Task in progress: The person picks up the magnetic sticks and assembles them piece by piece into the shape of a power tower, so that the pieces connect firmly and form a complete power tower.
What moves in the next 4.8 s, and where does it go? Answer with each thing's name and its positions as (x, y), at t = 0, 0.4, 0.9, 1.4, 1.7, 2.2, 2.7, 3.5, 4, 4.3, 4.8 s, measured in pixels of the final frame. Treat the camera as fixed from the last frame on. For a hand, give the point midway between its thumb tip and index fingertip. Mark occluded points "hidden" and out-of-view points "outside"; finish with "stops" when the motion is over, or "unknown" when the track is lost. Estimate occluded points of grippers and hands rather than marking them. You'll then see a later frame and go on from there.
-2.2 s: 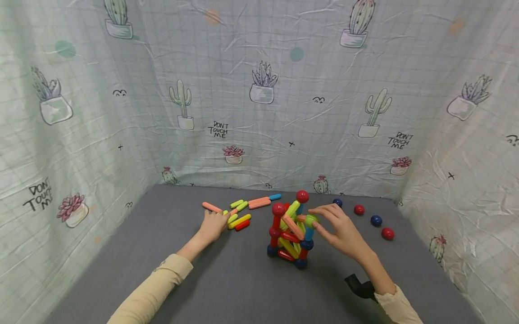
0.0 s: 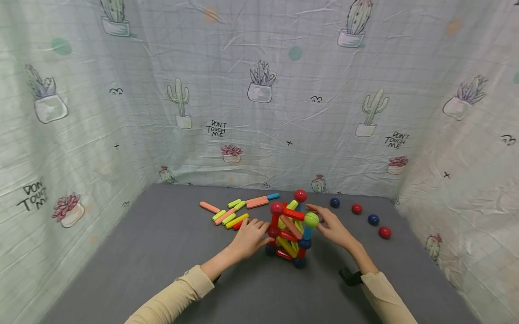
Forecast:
short blue magnetic stick: hidden hidden hidden hidden hidden (279, 217) hidden hidden (304, 213) (310, 223) (305, 224)
left hand: (270, 235) (271, 233) (272, 226) (272, 219) (282, 219) (273, 217) (274, 222) (257, 222) (307, 215) (310, 228) (306, 227)
right hand: (310, 215) (308, 213) (311, 217) (309, 219) (320, 238) (329, 228) (334, 219) (332, 223) (323, 224) stops

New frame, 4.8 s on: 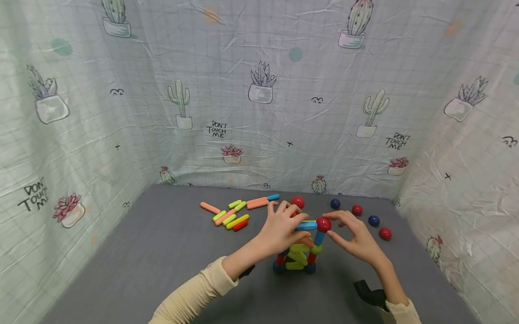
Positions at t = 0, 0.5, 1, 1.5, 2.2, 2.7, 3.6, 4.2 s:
magnetic stick-and-ball tower: (298, 246) (299, 242) (304, 241) (311, 243) stops
short red magnetic stick: (294, 212) (294, 212) (309, 209) (318, 210) stops
short red magnetic stick: (280, 217) (280, 217) (280, 217) (280, 217) (270, 227) (311, 210) (327, 221) (322, 223)
left hand: (307, 228) (280, 252) (284, 233) (278, 225) (270, 226) (309, 212) (324, 225) (321, 222)
right hand: (325, 225) (322, 248) (321, 263) (325, 249) (333, 213) stops

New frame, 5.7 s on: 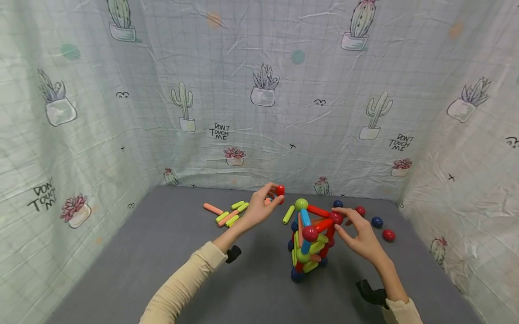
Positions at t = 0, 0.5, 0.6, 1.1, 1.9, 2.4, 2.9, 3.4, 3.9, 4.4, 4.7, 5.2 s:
magnetic stick-and-ball tower: (311, 244) (311, 244) (311, 244) (311, 244) (311, 244) (311, 244) (302, 239) (292, 238) stops
short red magnetic stick: (319, 212) (319, 212) (319, 212) (319, 212) (319, 212) (319, 212) (315, 214) (308, 215) stops
short blue magnetic stick: (305, 218) (305, 218) (305, 218) (305, 218) (305, 218) (305, 218) (299, 211) (293, 207) stops
short red magnetic stick: (324, 225) (324, 225) (324, 225) (324, 225) (324, 225) (324, 225) (307, 225) (293, 222) stops
short red magnetic stick: (281, 193) (304, 192) (304, 193) (304, 193) (304, 193) (304, 193) (309, 190) stops
short lime-green magnetic stick: (232, 221) (232, 221) (232, 221) (253, 214) (294, 202) (312, 220) (289, 208) (278, 199) stops
short lime-green magnetic stick: (222, 216) (222, 216) (222, 216) (222, 216) (222, 216) (222, 216) (222, 216) (222, 215) (223, 215) (262, 200) (314, 216) (314, 216)
left hand: (281, 195) (302, 193) (291, 192) (236, 215) (291, 206) (311, 230) (283, 223) (227, 210) (222, 217) (264, 203) (313, 218) (310, 220)
right hand: (333, 219) (333, 220) (333, 220) (332, 220) (332, 220) (333, 220) (328, 231) (324, 227) (319, 219) (315, 229) (317, 232) (321, 226)

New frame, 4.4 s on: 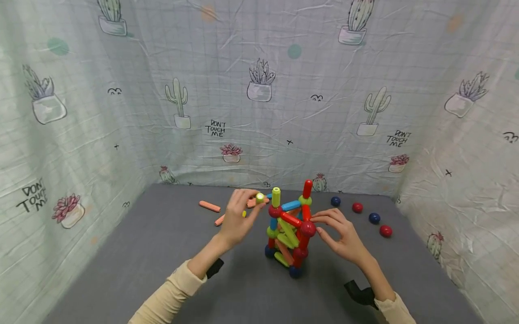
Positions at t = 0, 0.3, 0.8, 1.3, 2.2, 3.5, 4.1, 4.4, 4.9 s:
short lime-green magnetic stick: (259, 198) (312, 214) stops
red magnetic ball: (358, 208) (358, 208) (358, 208) (358, 208) (354, 209) (307, 175) stops
dark blue magnetic ball: (335, 202) (335, 202) (335, 202) (335, 202) (335, 202) (335, 202) (330, 199) (325, 170) (316, 200)
left hand: (262, 201) (311, 216) (308, 218) (269, 206) (278, 213) stops
right hand: (313, 227) (315, 231) (320, 224) (322, 220) (353, 210) (336, 189) (326, 198) (321, 173) (323, 193)

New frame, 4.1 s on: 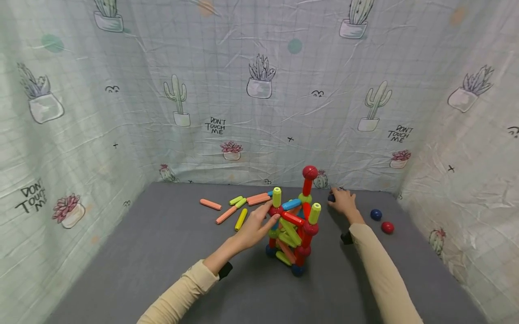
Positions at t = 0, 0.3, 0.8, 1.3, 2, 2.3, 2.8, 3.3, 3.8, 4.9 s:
dark blue magnetic ball: (332, 197) (327, 168) (319, 199) stops
red magnetic ball: (388, 228) (388, 228) (388, 228) (369, 205) (346, 177) (288, 178) (277, 184) stops
long yellow magnetic stick: (241, 219) (241, 219) (241, 219) (241, 219) (241, 219) (241, 219) (243, 216) (244, 215) (253, 198) (295, 207)
left hand: (278, 210) (278, 209) (278, 209) (278, 210) (278, 210) (278, 210) (266, 202) (240, 220) (251, 199) (287, 192)
right hand: (328, 196) (323, 171) (326, 191) (378, 206) (340, 179) (285, 182) (288, 183) (315, 205) stops

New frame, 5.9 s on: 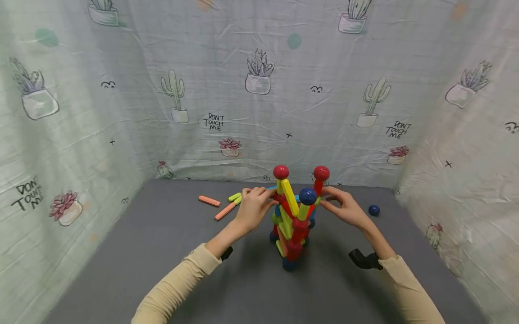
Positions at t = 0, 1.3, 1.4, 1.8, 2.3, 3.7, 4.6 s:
short red magnetic stick: (318, 187) (320, 203) (320, 203) (320, 203) (320, 203) (304, 207) (281, 202)
short lime-green magnetic stick: (280, 187) hidden hidden hidden hidden hidden (314, 191)
short lime-green magnetic stick: (303, 212) (280, 200) (280, 200) hidden hidden (276, 186) hidden
red magnetic ball: (321, 173) (324, 188) (324, 188) (324, 188) (324, 188) (309, 192) (283, 186)
dark blue magnetic ball: (307, 196) (283, 183) (283, 183) (283, 183) (283, 183) (277, 171) (283, 163)
red magnetic ball: (281, 172) (299, 164) (299, 164) (299, 164) (299, 164) (311, 166) (319, 175)
long yellow magnetic stick: (289, 197) (293, 179) (293, 179) (293, 179) (293, 179) (296, 178) (300, 180)
long salmon-pink magnetic stick: (225, 212) hidden hidden (290, 196) (295, 193) (289, 194) (283, 175)
left hand: (277, 198) (225, 211) (224, 206) (283, 194) (304, 200) (273, 197) (212, 202)
right hand: (317, 199) (327, 185) (328, 185) (324, 190) (325, 190) (305, 226) (321, 177)

